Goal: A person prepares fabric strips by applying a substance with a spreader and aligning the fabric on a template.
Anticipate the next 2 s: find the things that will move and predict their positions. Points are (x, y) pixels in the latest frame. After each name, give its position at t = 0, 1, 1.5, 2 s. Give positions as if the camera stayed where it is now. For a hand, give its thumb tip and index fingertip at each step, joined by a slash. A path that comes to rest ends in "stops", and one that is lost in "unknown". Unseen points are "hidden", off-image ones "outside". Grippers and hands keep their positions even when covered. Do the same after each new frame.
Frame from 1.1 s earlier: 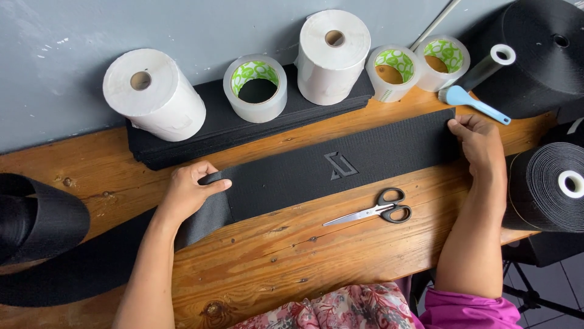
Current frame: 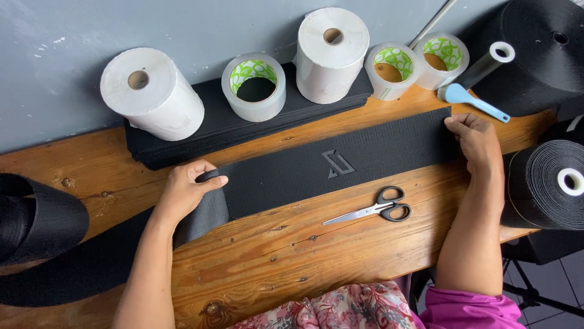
long black fabric strip with logo: (302, 174) (321, 175) stops
left hand: (225, 180)/(218, 182) (246, 185)/(236, 184) (249, 186)/(240, 181) (250, 185)/(240, 181)
right hand: (447, 120)/(448, 120) (454, 116)/(459, 116) stops

